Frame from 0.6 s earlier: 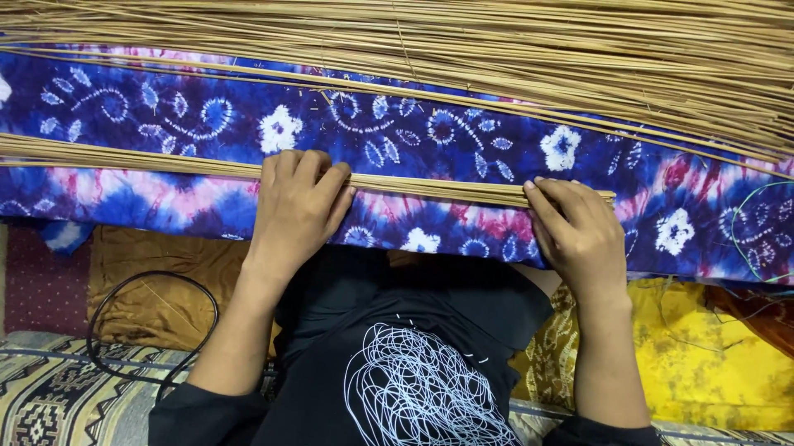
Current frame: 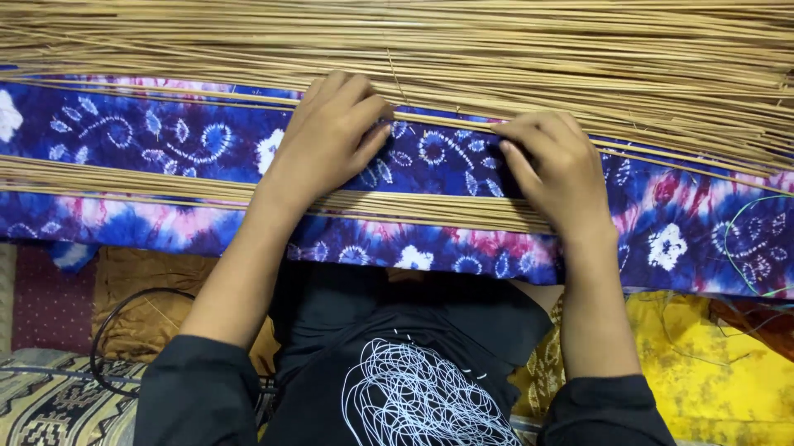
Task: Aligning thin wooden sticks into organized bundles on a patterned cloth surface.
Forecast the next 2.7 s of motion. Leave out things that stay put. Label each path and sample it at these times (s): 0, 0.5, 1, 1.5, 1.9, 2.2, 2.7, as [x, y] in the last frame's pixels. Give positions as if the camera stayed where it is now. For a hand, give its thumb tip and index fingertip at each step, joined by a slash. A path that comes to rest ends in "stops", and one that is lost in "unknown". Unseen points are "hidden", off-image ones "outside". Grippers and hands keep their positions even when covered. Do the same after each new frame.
single thin wooden stick: [416, 118] [415, 115] [407, 124] [391, 130] [350, 130] [313, 158] [318, 140]
left hand: [388, 130]/[386, 117] [390, 100]/[381, 103] [323, 110]/[313, 113] [336, 120]/[316, 122] [324, 124]/[308, 130] [397, 166]/[392, 166] [363, 141]/[353, 146]
right hand: [505, 144]/[500, 128] [491, 127]/[495, 121] [530, 135]/[532, 134] [543, 150]/[551, 153] [503, 148]/[503, 146] [457, 185]/[456, 174] [528, 179]/[532, 161]

